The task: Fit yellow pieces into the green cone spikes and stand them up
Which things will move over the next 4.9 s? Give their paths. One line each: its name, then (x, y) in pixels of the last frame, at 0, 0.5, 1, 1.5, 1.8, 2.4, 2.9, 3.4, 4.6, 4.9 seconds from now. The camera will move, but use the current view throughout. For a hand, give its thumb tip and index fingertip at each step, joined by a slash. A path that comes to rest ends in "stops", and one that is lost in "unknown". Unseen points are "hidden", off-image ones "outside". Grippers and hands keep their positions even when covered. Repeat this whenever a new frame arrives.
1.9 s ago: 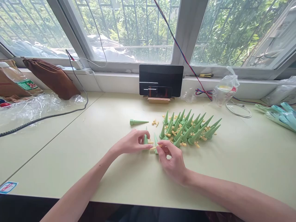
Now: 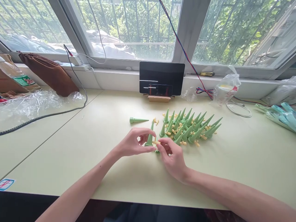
right hand: (158, 145)/(157, 144) (159, 144)/(159, 150) (159, 144)/(161, 153) (158, 146)/(158, 148) (160, 144)/(160, 152) (159, 144)/(161, 153) (158, 145)/(157, 143) (159, 143)/(157, 143) (158, 143)/(159, 152) (158, 144)/(157, 145)

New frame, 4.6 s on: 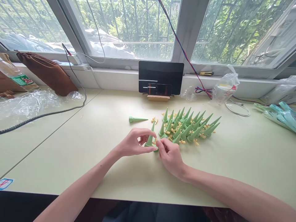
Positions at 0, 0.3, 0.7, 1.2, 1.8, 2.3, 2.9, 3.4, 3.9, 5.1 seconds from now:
green cone spike: (150, 138) (149, 136) (150, 137) (151, 137) (151, 138) (152, 138) (151, 138) (151, 138) (146, 124) (161, 121)
green cone spike: (156, 150) (156, 150) (156, 150) (156, 150) (156, 150) (156, 150) (156, 150) (156, 150) (156, 142) (157, 140)
small yellow plastic piece: (155, 144) (156, 141) (155, 142) (156, 142) (156, 143) (156, 143) (156, 142) (156, 142) (153, 126) hidden
left hand: (156, 148)/(156, 140) (155, 146)/(155, 139) (156, 149)/(157, 138) (156, 151)/(157, 141) (157, 152)/(157, 141) (158, 152)/(158, 141) (158, 152)/(157, 140) (158, 152)/(157, 141) (148, 126)/(151, 124) (153, 119)/(153, 120)
right hand: (157, 142)/(158, 151) (157, 143)/(156, 144) (157, 143)/(157, 146) (158, 142)/(160, 150) (157, 143)/(159, 150) (158, 141)/(161, 152) (157, 142)/(157, 148) (158, 142)/(158, 149) (157, 144)/(154, 149) (155, 148)/(152, 146)

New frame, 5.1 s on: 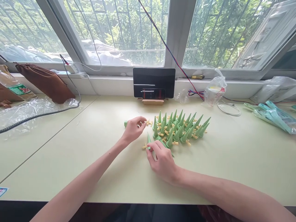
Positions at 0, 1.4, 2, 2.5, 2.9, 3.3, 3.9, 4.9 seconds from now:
green cone spike: (149, 143) (152, 143) (143, 137) (128, 127) (128, 128) (129, 129) (137, 137) (142, 141)
small yellow plastic piece: (144, 147) (144, 147) hidden hidden hidden hidden hidden (152, 142)
left hand: (147, 123)/(148, 124) (149, 135)/(151, 139) (147, 133)/(145, 135) (131, 120)/(130, 122) (132, 121)/(130, 123) (133, 123)/(132, 124) (143, 132)/(140, 134) (149, 142)/(147, 141)
right hand: (149, 150)/(146, 149) (152, 147)/(151, 141) (151, 148)/(150, 141) (147, 134)/(143, 128) (146, 130)/(146, 126) (144, 133)/(142, 131) (157, 157)/(149, 159) (158, 142)/(155, 143)

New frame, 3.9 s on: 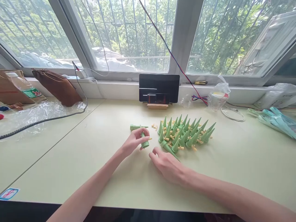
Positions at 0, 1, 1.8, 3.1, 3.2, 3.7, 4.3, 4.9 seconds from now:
green cone spike: (144, 140) (149, 144) (151, 145) (152, 147) stops
left hand: (150, 135)/(147, 137) (157, 145)/(154, 145) (159, 146)/(156, 145) (159, 146)/(157, 148) (159, 146)/(157, 147) (159, 145)/(157, 147) (160, 149)/(157, 150) (160, 149)/(157, 150)
right hand: (163, 160)/(155, 163) (165, 146)/(162, 146) (166, 145)/(163, 145) (161, 150)/(160, 150) (161, 150)/(159, 150) (162, 149)/(160, 149) (161, 149)/(164, 157) (160, 151)/(162, 158)

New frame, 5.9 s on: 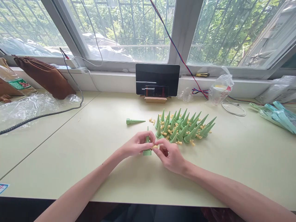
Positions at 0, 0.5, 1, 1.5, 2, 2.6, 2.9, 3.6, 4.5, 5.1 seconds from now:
green cone spike: (148, 144) (147, 144) (148, 145) (147, 145) (147, 145) (147, 143) (147, 144) (147, 144) (147, 144) (147, 134)
small yellow plastic piece: (155, 147) (155, 146) (154, 146) (154, 148) (154, 148) (155, 146) (155, 147) (155, 147) (155, 146) (151, 139)
left hand: (155, 145)/(153, 146) (155, 145)/(153, 146) (156, 146)/(153, 146) (155, 147)/(153, 148) (155, 146)/(153, 147) (155, 145)/(153, 146) (155, 145)/(153, 146) (155, 146)/(153, 147) (155, 145)/(154, 143) (152, 134)/(149, 135)
right hand: (155, 150)/(155, 148) (155, 149)/(155, 148) (155, 148)/(156, 151) (156, 149)/(160, 156) (156, 150)/(156, 151) (155, 150)/(154, 147) (156, 149)/(155, 150) (156, 149)/(156, 153) (155, 147)/(156, 151) (155, 148)/(154, 149)

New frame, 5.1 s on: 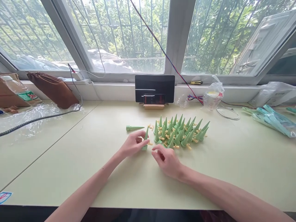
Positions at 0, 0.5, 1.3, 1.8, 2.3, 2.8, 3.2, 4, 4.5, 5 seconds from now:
green cone spike: (146, 139) (144, 121) (151, 123) (150, 127) stops
green cone spike: (134, 128) (134, 128) (134, 128) (134, 128) (134, 128) hidden hidden (132, 145) (131, 144) (129, 138)
small yellow plastic piece: (150, 144) (151, 127) (153, 129) (154, 131) stops
small yellow plastic piece: (150, 127) (150, 127) (150, 127) (150, 127) (150, 127) (144, 131) (142, 134) (140, 142) hidden hidden
left hand: (151, 140)/(148, 141) (149, 120)/(147, 122) (153, 122)/(153, 124) (153, 127)/(151, 129) (141, 127)/(144, 123) (143, 133)/(146, 132) (139, 137)/(146, 139) (141, 142)/(141, 140) (137, 145)/(131, 149) (140, 139)/(135, 140)
right hand: (154, 153)/(153, 154) (152, 158)/(158, 165) (152, 157)/(159, 163) (152, 157)/(159, 163) (151, 158)/(157, 165) (151, 158)/(156, 166) (150, 159)/(155, 166) (154, 149)/(150, 140) (157, 153)/(151, 141) (161, 157)/(149, 149)

